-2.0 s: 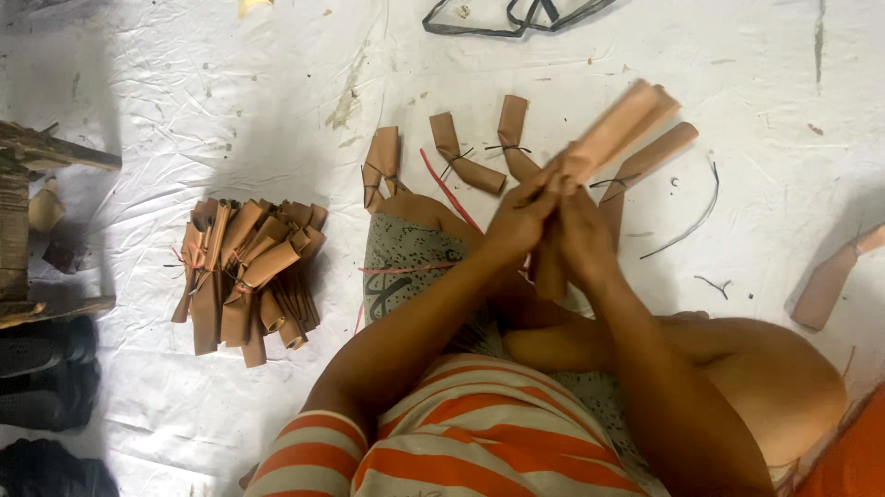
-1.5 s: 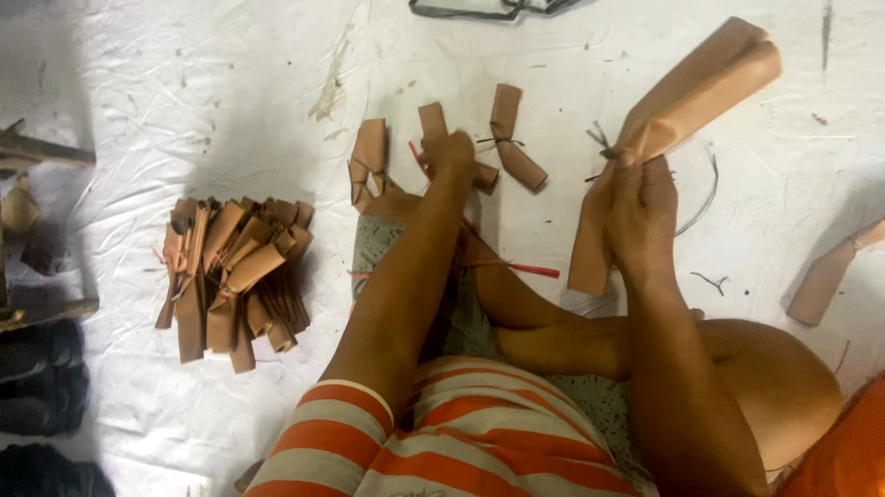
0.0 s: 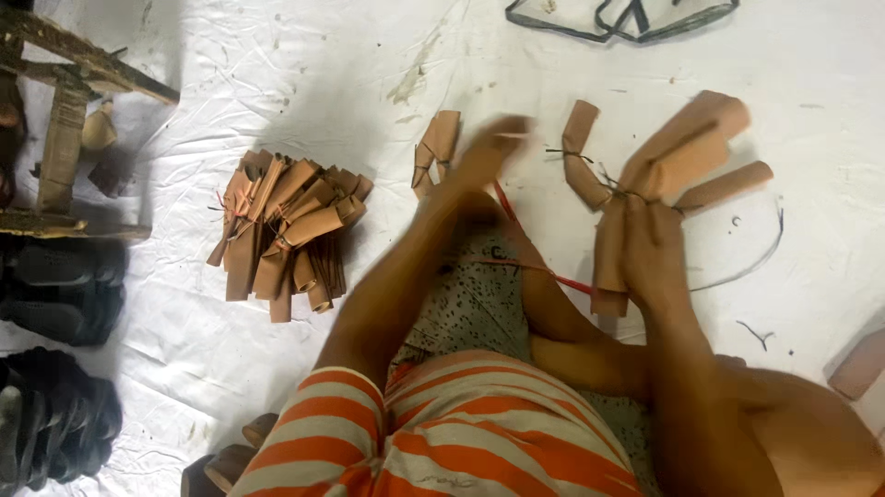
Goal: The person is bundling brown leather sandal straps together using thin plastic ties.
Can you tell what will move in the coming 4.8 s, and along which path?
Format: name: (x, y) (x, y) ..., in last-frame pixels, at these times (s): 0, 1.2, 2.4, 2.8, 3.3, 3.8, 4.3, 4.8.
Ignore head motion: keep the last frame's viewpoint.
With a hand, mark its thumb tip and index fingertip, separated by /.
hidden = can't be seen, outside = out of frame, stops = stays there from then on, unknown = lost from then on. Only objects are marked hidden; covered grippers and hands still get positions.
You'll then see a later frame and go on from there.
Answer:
bunch of brown leather straps: (636, 193) (581, 204) (408, 255) (430, 257) (436, 247) (441, 254) (445, 277) (427, 263)
thin pink plastic tie: (484, 262) (484, 262) (429, 283) (423, 288) (431, 292) (411, 291) (417, 279) (405, 272)
left hand: (510, 149)/(516, 140) (562, 210)/(557, 199) (405, 265)/(407, 254) (426, 274)/(422, 248) (439, 262)/(425, 226) (446, 276)/(431, 236) (440, 295)/(449, 268) (416, 287)/(414, 258)
right hand: (638, 196)/(624, 219) (585, 222)/(563, 205) (448, 267)/(453, 266) (448, 281)/(452, 278) (455, 298)/(455, 296) (434, 289)/(437, 288) (453, 263)/(452, 265) (446, 267)/(437, 258)

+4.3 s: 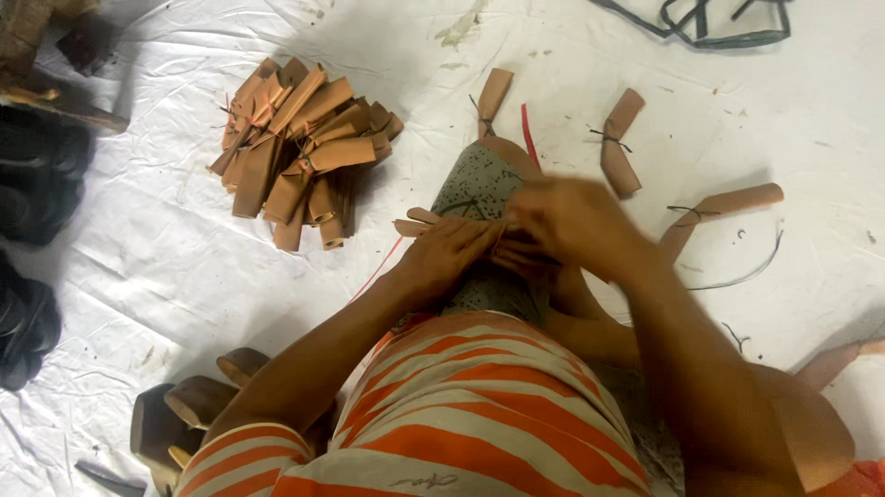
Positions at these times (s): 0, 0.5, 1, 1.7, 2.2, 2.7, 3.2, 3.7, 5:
bunch of brown leather straps: (495, 232) (500, 210) (507, 218) (473, 231) (487, 248) (468, 227) (476, 224) stops
thin pink plastic tie: (503, 221) (483, 213) (512, 222) (489, 246) (499, 245) (483, 245) (492, 237) (484, 242) (484, 248)
left hand: (485, 250)/(503, 224) (482, 233)/(486, 203) (496, 230)/(511, 216) (481, 245)/(482, 238) (487, 237)/(479, 240) (475, 235)/(461, 248) (489, 249)/(484, 251) (477, 246)/(473, 247) (477, 241)/(474, 252)
right hand: (521, 216)/(517, 218) (508, 221)/(496, 210) (514, 230)/(512, 235) (498, 238)/(499, 241) (515, 231)/(515, 233) (495, 243)/(496, 249) (501, 231)/(499, 245) (491, 248)/(489, 237) (486, 253)/(497, 253)

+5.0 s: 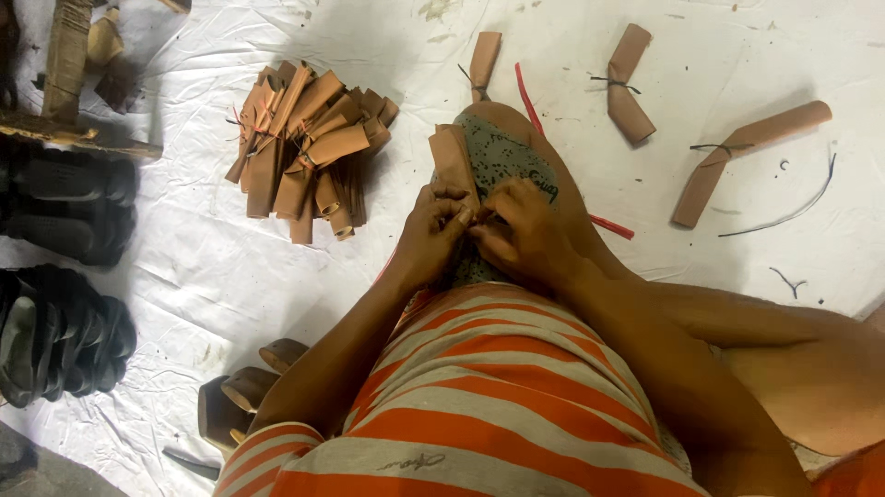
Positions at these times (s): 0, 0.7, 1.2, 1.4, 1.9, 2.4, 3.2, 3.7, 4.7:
bunch of brown leather straps: (463, 196) (476, 208) (483, 178) (482, 182) (486, 189) stops
thin pink plastic tie: (473, 215) (484, 210) (475, 191) (470, 196) (484, 183) (482, 177) (478, 173) (484, 180) (478, 182)
left hand: (468, 210)/(470, 222) (466, 207)/(465, 215) (470, 178)/(455, 162) (469, 173)/(454, 178) (483, 192)/(491, 188) (475, 189)/(475, 189) (472, 185)/(472, 189) (489, 187)/(486, 178) (477, 180)/(480, 186)
right hand: (473, 220)/(486, 218) (509, 197)/(515, 203) (494, 214)/(498, 221) (488, 221)/(484, 226) (487, 190)/(485, 193) (507, 164)/(496, 167) (476, 186)/(488, 189) (484, 188)/(491, 191) (486, 181)/(489, 188)

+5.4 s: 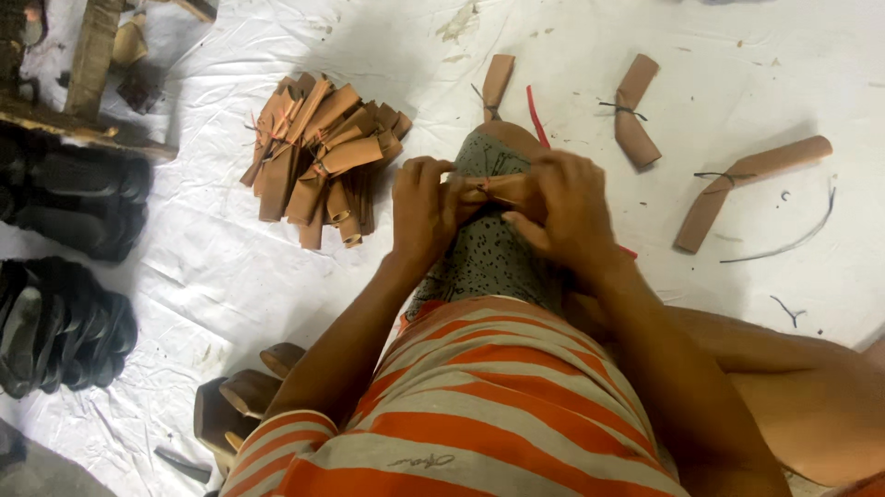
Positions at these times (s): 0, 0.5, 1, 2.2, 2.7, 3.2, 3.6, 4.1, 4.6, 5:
bunch of brown leather straps: (487, 189) (433, 176) (312, 143) (300, 144) stops
long folded brown leather strap: (727, 178) (727, 178) (727, 178) (727, 178) (727, 178) (727, 178) (727, 178) (700, 161) (496, 187) (509, 165)
long folded brown leather strap: hidden hidden hidden outside outside outside (756, 183) (712, 160) (487, 210) (484, 182)
thin pink plastic tie: (485, 186) (426, 174) hidden hidden hidden hidden hidden hidden hidden hidden
thin pink plastic tie: hidden hidden hidden (500, 187) (522, 211) (501, 213) (501, 213) (501, 213) (526, 202) (525, 175)
left hand: (458, 184)/(451, 178) (466, 188)/(457, 178) (300, 153)/(295, 147) (477, 204)/(479, 203) (506, 217)/(511, 213) (503, 236)/(503, 195) (455, 236)/(454, 204) (444, 222)/(432, 194) (440, 194)/(440, 185) (468, 162)/(472, 158)
right hand: (510, 213)/(526, 175) (465, 265)/(463, 234) (489, 250)/(487, 238) (500, 221)/(513, 184) (689, 195)/(696, 171) (883, 310)/outside (728, 186)/(742, 198) (671, 174)/(690, 182) (491, 244)/(511, 227) (477, 229)/(487, 224)

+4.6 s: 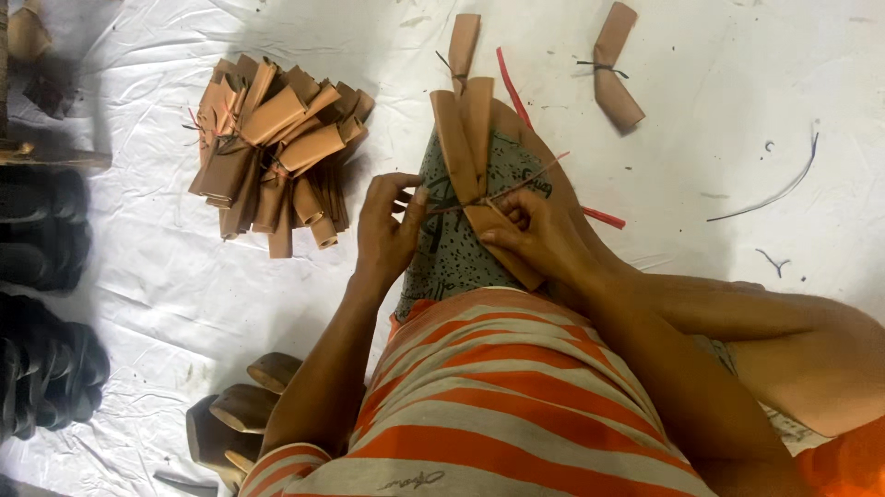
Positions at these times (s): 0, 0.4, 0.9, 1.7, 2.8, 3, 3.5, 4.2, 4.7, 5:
folded brown leather strap: (460, 66) (460, 66) (460, 66) outside hidden hidden hidden hidden hidden hidden
folded brown leather strap: (604, 68) (604, 68) (605, 75) (566, 45) hidden hidden hidden hidden hidden hidden
long folded brown leather strap: (478, 173) (493, 152) hidden hidden hidden hidden hidden hidden hidden hidden
long folded brown leather strap: (473, 203) (469, 178) (368, 47) outside (589, 142) (532, 156) (416, 204) (458, 189) (501, 252) (513, 274)
thin pink plastic tie: (512, 186) (516, 170) (516, 170) (516, 170) hidden hidden (467, 205) (491, 223) (491, 181) (509, 233)
left hand: (420, 192)/(418, 180) (450, 158)/(451, 147) (394, 51)/(389, 73) outside (628, 170)/(621, 108) (570, 176)/(568, 126) (442, 216)/(423, 193) (460, 222)/(452, 177) (498, 269)/(499, 244) (511, 296)/(500, 272)
right hand: (481, 238)/(499, 215) (467, 231)/(476, 222) (621, 89)/(650, 76) (601, 80)/(607, 81) (571, 175)/(579, 172) (543, 192)/(552, 178) (483, 205)/(489, 201) (515, 236)/(521, 240) (534, 189)/(531, 191) (516, 168)/(514, 169)

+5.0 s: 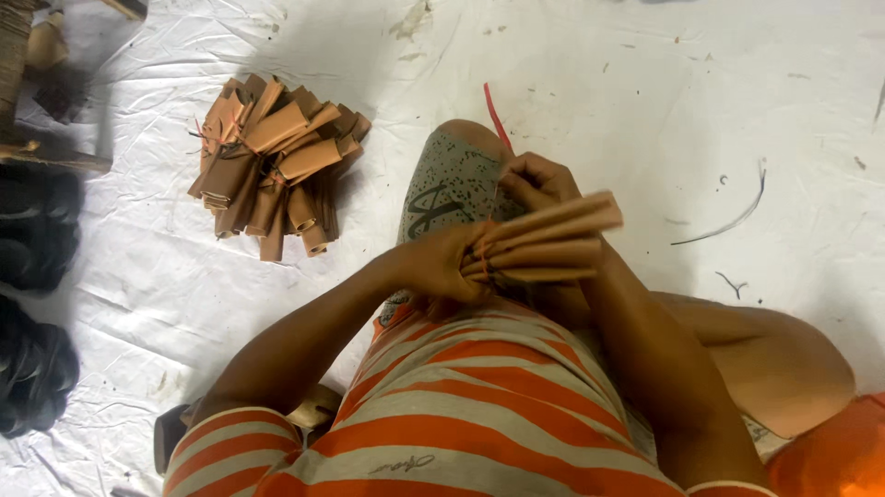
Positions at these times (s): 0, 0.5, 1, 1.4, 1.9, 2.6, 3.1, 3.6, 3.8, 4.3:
long folded brown leather strap: (489, 257) (499, 258) (484, 242) (442, 191) (479, 189) (473, 206) (476, 198) (480, 203) (482, 197) (474, 196)
thin pink plastic tie: (489, 235) (494, 237) (476, 239) (448, 197) (456, 196) (465, 194) (472, 199) (485, 199) (479, 191) (473, 193)
left hand: (488, 283)/(478, 260) (503, 299)/(523, 265) (489, 286)/(495, 262) (447, 226)/(428, 189) (466, 195)/(470, 185) (463, 177)/(464, 165) (470, 201)/(471, 196) (484, 194)/(484, 193) (476, 189)/(478, 191) (456, 186)/(457, 195)
right hand: (497, 177)/(495, 178) (491, 181)/(492, 188) (486, 194)/(491, 198) (467, 218)/(474, 227) (464, 204)/(472, 210) (474, 208)/(474, 208) (475, 197)/(485, 200) (490, 174)/(494, 181) (499, 169)/(495, 173) (530, 181)/(538, 149)

